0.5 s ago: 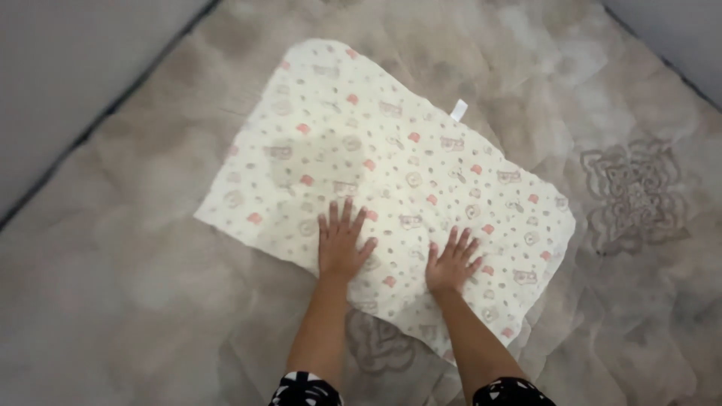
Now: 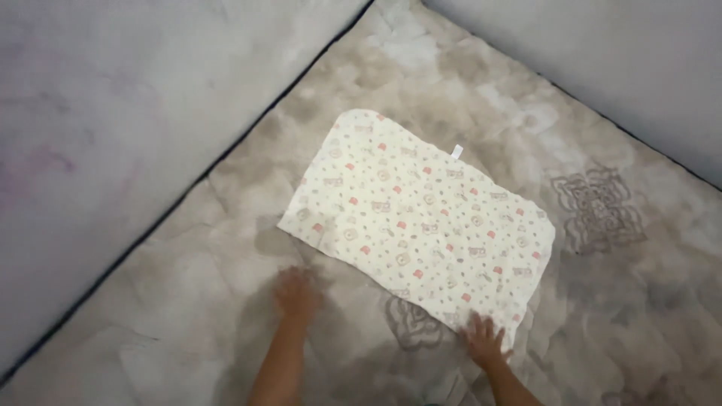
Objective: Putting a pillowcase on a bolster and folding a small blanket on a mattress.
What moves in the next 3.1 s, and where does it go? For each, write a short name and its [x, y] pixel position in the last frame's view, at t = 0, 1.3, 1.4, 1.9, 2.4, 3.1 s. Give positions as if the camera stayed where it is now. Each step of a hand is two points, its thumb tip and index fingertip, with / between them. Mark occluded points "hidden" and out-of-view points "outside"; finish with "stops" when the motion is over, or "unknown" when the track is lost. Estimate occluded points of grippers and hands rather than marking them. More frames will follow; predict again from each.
left hand: [322, 295]/[308, 266] [397, 404]/[398, 351] outside/[420, 371] outside outside outside
right hand: [461, 332]/[467, 313] outside outside outside outside outside

